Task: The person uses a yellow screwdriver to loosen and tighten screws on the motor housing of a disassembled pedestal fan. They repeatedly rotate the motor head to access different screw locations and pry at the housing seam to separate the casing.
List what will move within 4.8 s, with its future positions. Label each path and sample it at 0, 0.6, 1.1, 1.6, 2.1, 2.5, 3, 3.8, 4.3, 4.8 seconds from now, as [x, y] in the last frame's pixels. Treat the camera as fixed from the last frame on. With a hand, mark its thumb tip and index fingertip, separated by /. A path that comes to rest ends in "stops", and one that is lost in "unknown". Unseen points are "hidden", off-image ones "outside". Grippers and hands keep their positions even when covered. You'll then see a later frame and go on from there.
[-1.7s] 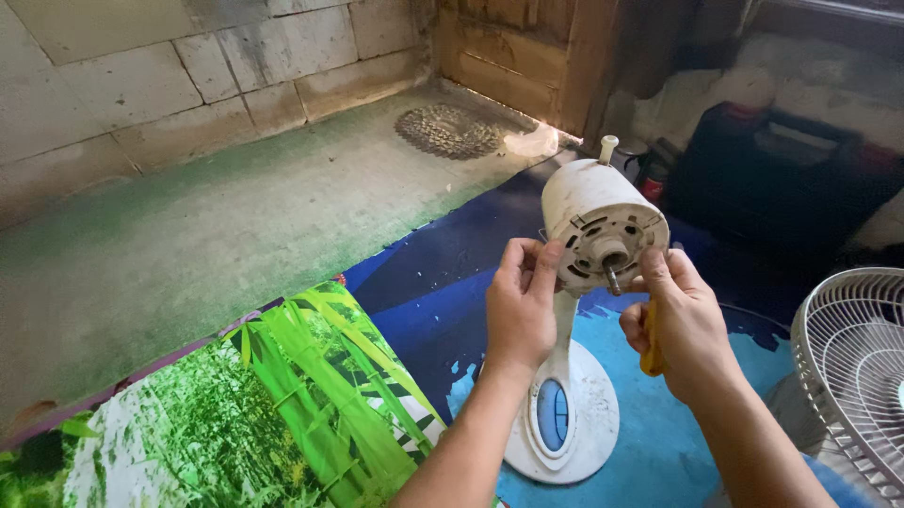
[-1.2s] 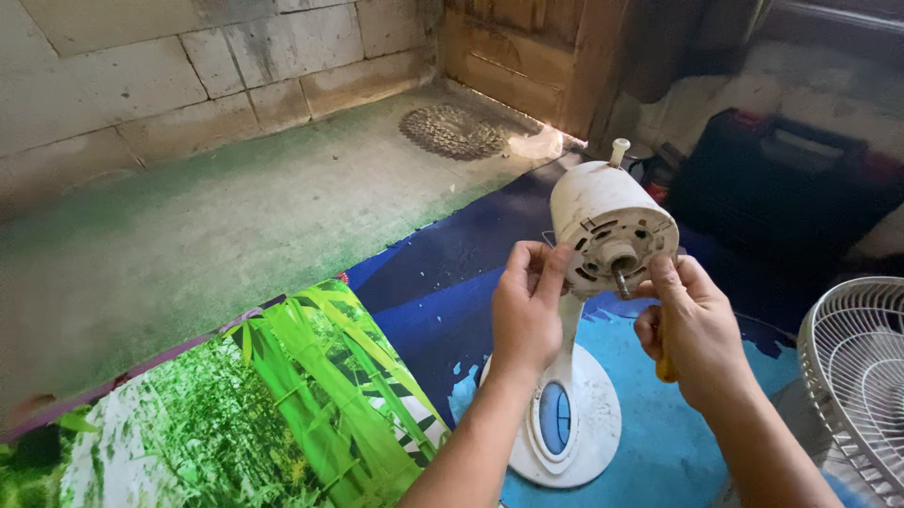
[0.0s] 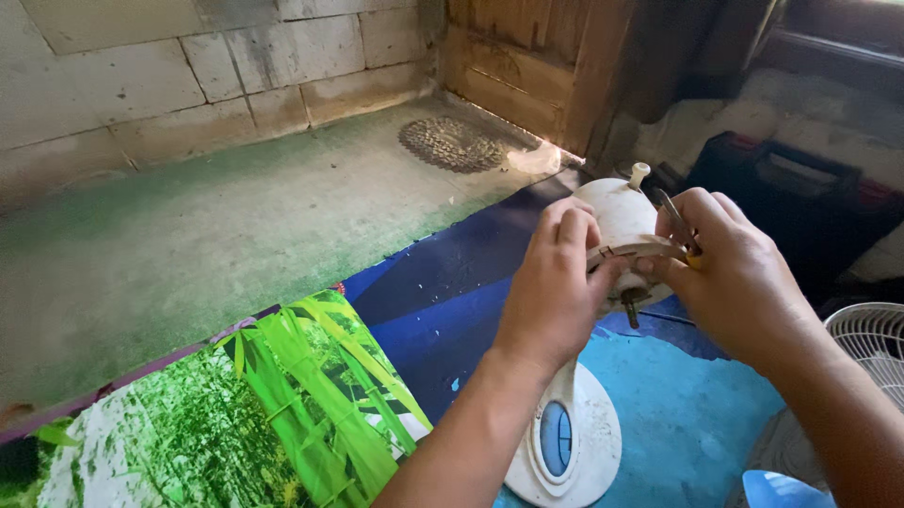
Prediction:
yellow-handled screwdriver: [694, 254] [688, 264] [672, 263] [661, 244] [768, 235] [729, 286] [711, 278] [706, 256] [700, 259] [732, 299]
left hand: [621, 257]/[592, 233] [635, 204]/[609, 178] [633, 205]/[587, 182] [624, 199]/[584, 184] [631, 199]/[586, 184] [628, 200]/[593, 187] [622, 200]/[593, 193] [622, 198]/[587, 195] [623, 199]/[594, 193] [545, 215]/[537, 208]
right hand: [642, 262]/[671, 234] [631, 265]/[664, 236] [621, 271]/[633, 229] [629, 260]/[635, 226] [704, 251]/[701, 218] [671, 281]/[679, 260] [657, 281]/[680, 269] [646, 270]/[677, 246] [640, 269]/[672, 253] [654, 274]/[683, 263]

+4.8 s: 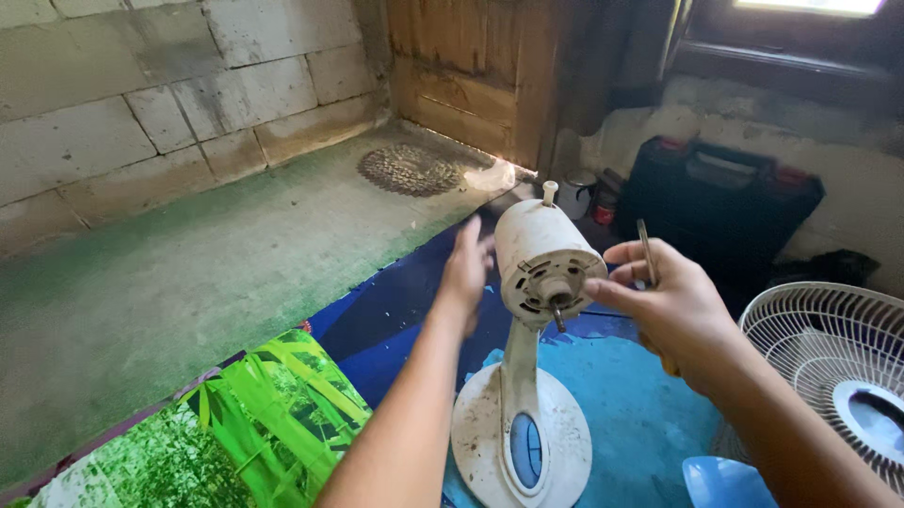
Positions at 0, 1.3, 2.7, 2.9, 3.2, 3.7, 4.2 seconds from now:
white fan body with motor head: [527, 325] [558, 348] [569, 382] [571, 384] [568, 382] stops
yellow-handled screwdriver: [655, 294] [699, 297] [701, 345] [685, 360] [660, 369] [650, 369] [648, 352]
left hand: [490, 233]/[486, 226] [586, 362]/[541, 344] [639, 292]/[641, 260] [633, 288]/[623, 279] [632, 280]/[618, 274] [629, 280]/[621, 274] [627, 278]/[614, 272]
right hand: [584, 279]/[613, 265] [647, 265]/[635, 266] [687, 339]/[685, 297] [669, 348]/[661, 310] [636, 366]/[631, 332] [635, 349]/[635, 311] [634, 327]/[632, 291]

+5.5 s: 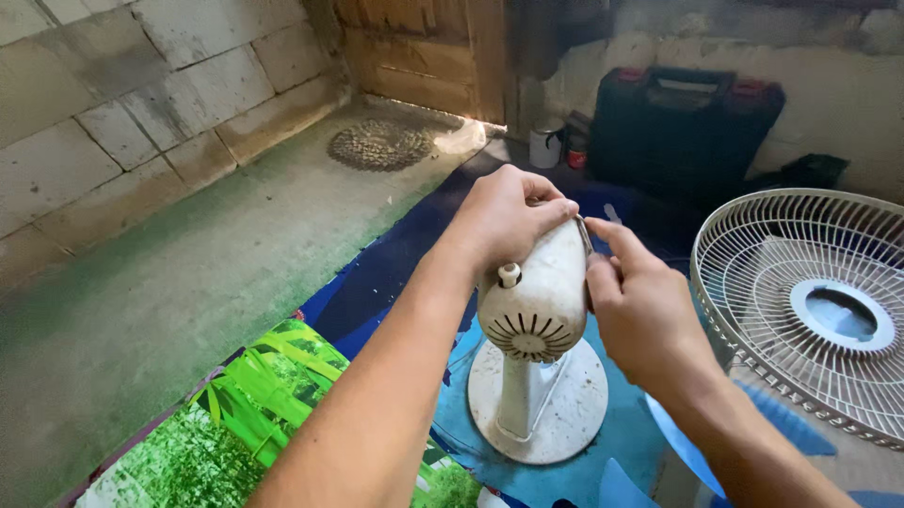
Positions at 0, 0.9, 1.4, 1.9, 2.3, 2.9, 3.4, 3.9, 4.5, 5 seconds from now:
yellow-handled screwdriver: [599, 275] [646, 260] [643, 261] [607, 270] [663, 243] [630, 281] [622, 221] [625, 214] [636, 226] [649, 269]
left hand: [570, 210]/[562, 207] [575, 215]/[562, 211] [572, 216]/[565, 211] [573, 213]/[562, 209] [575, 220]/[562, 214] [583, 222]/[570, 217] [566, 274]/[502, 228] [554, 285]/[503, 217] [501, 251]/[489, 234] [568, 307]/[474, 197]
right hand: [594, 259]/[590, 224] [614, 239]/[606, 230] [613, 240]/[598, 231] [583, 245]/[582, 232] [612, 229]/[598, 221] [599, 265]/[602, 239] [585, 216]/[579, 232] [584, 208]/[588, 238] [588, 220]/[591, 221] [623, 240]/[613, 235]

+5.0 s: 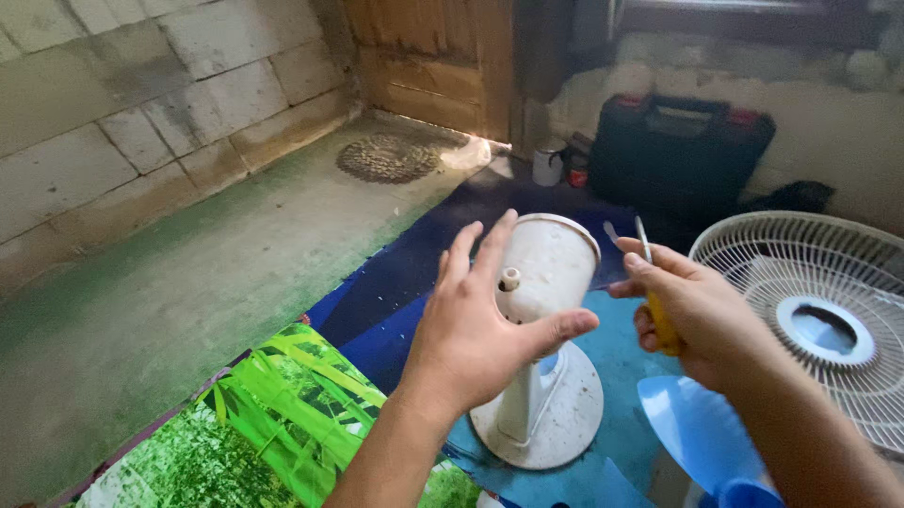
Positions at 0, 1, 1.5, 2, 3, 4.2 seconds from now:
white fan body with motor head: [540, 344] [532, 326] [536, 343] [537, 347] [534, 356] [547, 355]
yellow-handled screwdriver: [654, 289] [596, 348] [666, 242] [564, 262] [554, 272] [546, 220]
left hand: [582, 317]/[496, 214] [475, 307]/[537, 283] [519, 279]/[481, 245] [492, 258]/[499, 250] [491, 259]/[501, 257] [508, 252]/[513, 252]
right hand: [631, 261]/[621, 257] [582, 250]/[547, 297] [652, 239]/[649, 227] [559, 276]/[552, 261] [577, 318]/[553, 277] [543, 242]/[555, 232]

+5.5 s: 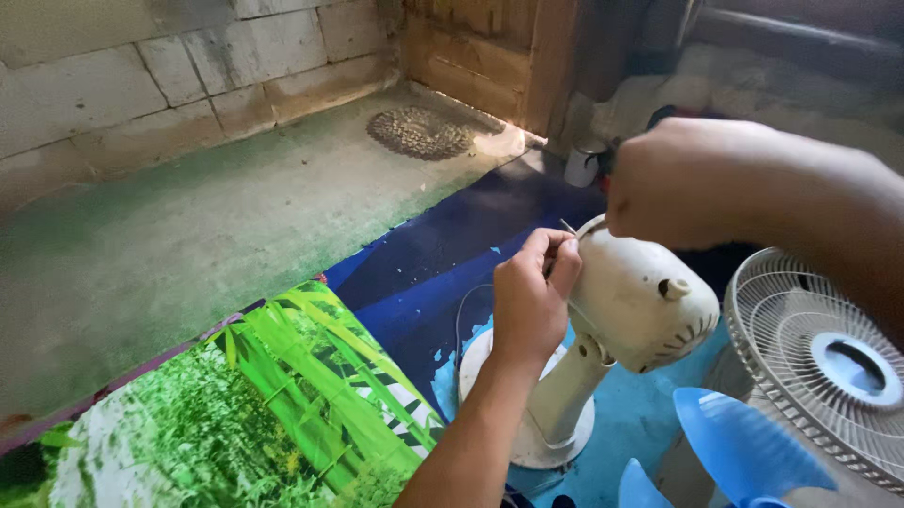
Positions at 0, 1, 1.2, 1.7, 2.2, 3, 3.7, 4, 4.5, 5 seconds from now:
yellow-handled screwdriver: [633, 206] [609, 198] [610, 194] [636, 220] [647, 231] [599, 206] [600, 209] [644, 234] [674, 244] [709, 245]
left hand: [570, 239]/[572, 247] [558, 241]/[562, 245] [555, 243]/[561, 247] [558, 245]/[558, 238] [561, 248]/[562, 244] [552, 254]/[554, 246] [555, 259]/[554, 250] [565, 266]/[568, 253] [573, 263]/[579, 256] [587, 271]/[591, 262]
right hand: [630, 230]/[640, 230] [632, 202]/[641, 205] [609, 206]/[629, 200] [642, 243]/[606, 226] [635, 249]/[598, 228] [626, 209]/[617, 226] [619, 217]/[613, 227] [634, 237]/[612, 231] [646, 254]/[634, 241] [670, 240]/[663, 237]

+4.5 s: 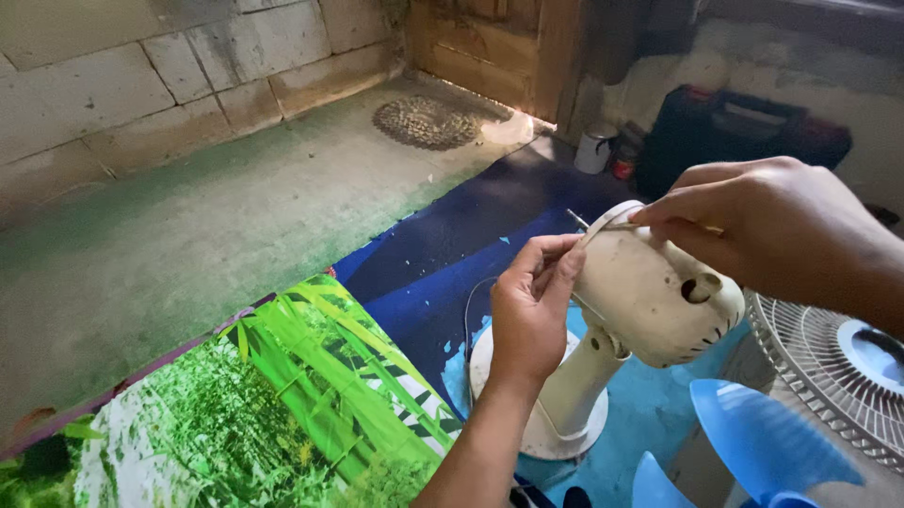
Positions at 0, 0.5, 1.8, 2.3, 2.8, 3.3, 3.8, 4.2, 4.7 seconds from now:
white fan body with motor head: [610, 339] [613, 338] [602, 341] [598, 335] [592, 338] [592, 330] [597, 332] stops
yellow-handled screwdriver: [685, 226] [724, 227] [661, 256] [647, 245] [646, 246] [635, 207] [650, 228] [652, 214] [666, 229]
left hand: [578, 249]/[584, 241] [592, 257]/[597, 248] [586, 251]/[592, 238] [585, 247]/[588, 236] [581, 242]/[586, 236] [576, 237]/[579, 226] [579, 229]/[581, 221] [588, 233]/[591, 225] [591, 237]/[592, 233]
right hand: [656, 238]/[643, 224] [681, 222]/[674, 219] [687, 306]/[659, 253] [655, 275]/[636, 244] [651, 265]/[634, 243] [640, 209]/[640, 209] [640, 234]/[641, 228] [653, 217]/[650, 223] [661, 239]/[661, 229]

